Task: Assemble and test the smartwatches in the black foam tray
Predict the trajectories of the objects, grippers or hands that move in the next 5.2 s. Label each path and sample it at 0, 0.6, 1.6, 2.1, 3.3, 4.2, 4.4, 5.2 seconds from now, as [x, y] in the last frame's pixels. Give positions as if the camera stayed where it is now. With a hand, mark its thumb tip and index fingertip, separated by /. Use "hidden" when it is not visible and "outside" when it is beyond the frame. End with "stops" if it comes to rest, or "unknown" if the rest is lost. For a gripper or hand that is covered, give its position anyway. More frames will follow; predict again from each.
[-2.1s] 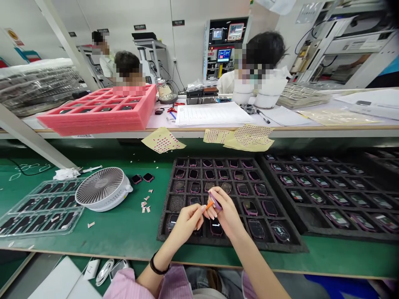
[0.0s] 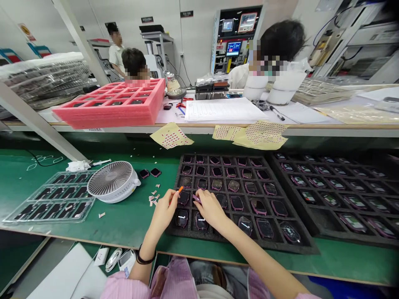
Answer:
orange pry tool: [180, 190] [223, 198] [198, 191] [157, 192] [212, 191] [225, 197] [223, 194] [157, 191]
purple smartwatch: [198, 199] [228, 195] [216, 194] [204, 198] stops
purple smartwatch: [221, 201] hidden hidden hidden [221, 194] [231, 196] [231, 195] [223, 199]
left hand: [179, 193]/[179, 199] [222, 201]/[222, 215] [206, 191]/[202, 200] [161, 193]/[158, 201] [211, 194]/[212, 198] [227, 199]/[222, 209] [224, 198]/[216, 206] [163, 191]/[159, 197]
right hand: [196, 200]/[194, 198] [225, 185]/[225, 189] [220, 186]/[217, 186] [202, 196]/[201, 190] [217, 191]/[220, 191] [231, 184]/[226, 185] [232, 183]/[227, 185] [223, 193]/[224, 190]

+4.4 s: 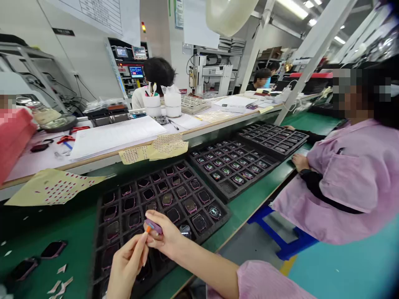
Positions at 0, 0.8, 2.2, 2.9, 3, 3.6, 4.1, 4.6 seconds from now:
orange pry tool: [148, 230] [50, 295] [162, 229] [139, 233] [110, 244] outside outside outside
purple smartwatch: [173, 214] hidden [168, 225] [161, 227] [173, 211] [172, 219] stops
left hand: [145, 237]/[146, 249] [65, 285]/outside [160, 233]/[167, 245] [145, 229]/[146, 241] [121, 239]/[120, 254] outside outside outside
right hand: [147, 216]/[148, 217] [156, 223]/[157, 218] [160, 215]/[164, 216] [160, 215]/[163, 214] [168, 208]/[170, 205] [181, 239]/[175, 229] [191, 271]/[180, 264] [175, 286]/[164, 280]

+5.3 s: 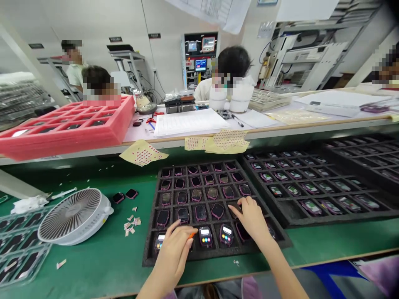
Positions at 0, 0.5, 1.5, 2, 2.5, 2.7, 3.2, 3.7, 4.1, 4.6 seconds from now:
orange pry tool: [191, 235] [220, 216] [217, 217] [194, 215] [156, 210] [143, 209] [225, 216] [225, 217] [226, 217] [213, 218]
purple smartwatch: [236, 208] [225, 207] [222, 216] [218, 210] [235, 208] stops
purple smartwatch: [254, 208] [254, 208] [254, 208] [254, 208] [251, 204] [254, 205] [238, 212] [232, 214] [230, 215] [220, 214]
left hand: [190, 241]/[198, 237] [217, 217]/[221, 229] [217, 217]/[218, 234] [203, 210]/[197, 222] unknown
right hand: [229, 204]/[236, 208] [226, 200]/[222, 198] [217, 205]/[216, 206] [219, 203]/[219, 200] [245, 199]/[245, 201] [252, 199]/[257, 206] [239, 203]/[237, 203] [229, 202]/[229, 207] [227, 204]/[226, 206] [219, 209]/[219, 208]

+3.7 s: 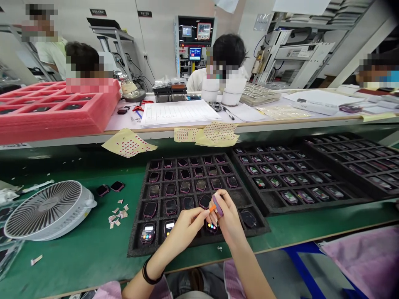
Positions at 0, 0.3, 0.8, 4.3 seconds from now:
orange pry tool: [211, 208] [211, 209] [200, 209] hidden
purple smartwatch: [218, 205] [216, 206] [207, 205] [243, 194]
left hand: [209, 210]/[211, 226] [211, 210]/[211, 225] [208, 207]/[203, 217] unknown
right hand: [215, 194]/[215, 198] [214, 196]/[213, 198] [206, 200]/[206, 200] unknown

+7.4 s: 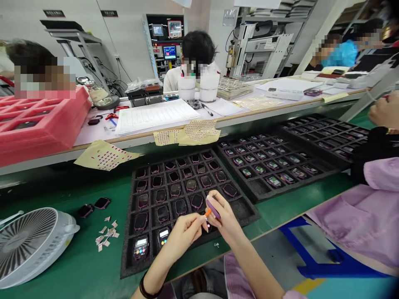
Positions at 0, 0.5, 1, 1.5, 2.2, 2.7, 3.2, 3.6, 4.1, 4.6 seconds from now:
orange pry tool: [207, 213] [199, 211] [132, 224] [106, 228] [211, 217] [209, 218] [199, 217] [131, 222] [138, 215] [202, 223]
purple smartwatch: [213, 208] [205, 211] [237, 199] [238, 203] [241, 209] stops
purple smartwatch: [222, 214] [222, 214] [222, 214] [222, 214] [216, 212] [215, 214] [214, 214] [229, 211] [226, 213] [223, 216]
left hand: [206, 214]/[208, 231] [199, 215]/[199, 231] [145, 220]/[144, 226] [116, 224]/[110, 229] [208, 218]/[211, 234] [208, 218]/[211, 235] [209, 217]/[209, 230] [144, 217]/[142, 230] [137, 221]/[138, 219] [199, 225]/[205, 237]
right hand: [208, 197]/[209, 201] [201, 200]/[202, 208] [232, 195]/[231, 194] [221, 208]/[226, 206] [212, 199]/[213, 204] [210, 201]/[212, 205] [210, 203]/[210, 205] [223, 206]/[224, 207] [201, 224]/[205, 219] [202, 208]/[200, 210]

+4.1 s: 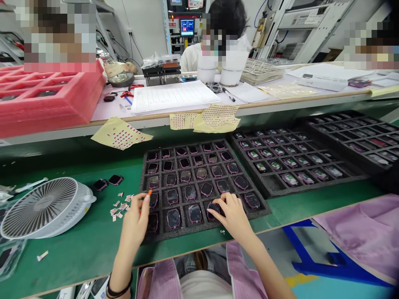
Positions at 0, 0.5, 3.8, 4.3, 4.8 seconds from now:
orange pry tool: [149, 194] [212, 209] hidden hidden [204, 201]
purple smartwatch: [213, 211] [217, 205] hidden hidden [216, 200]
left hand: [149, 199]/[149, 198] [211, 210]/[214, 222] unknown
right hand: [209, 210]/[213, 205] [214, 195]/[211, 197] unknown

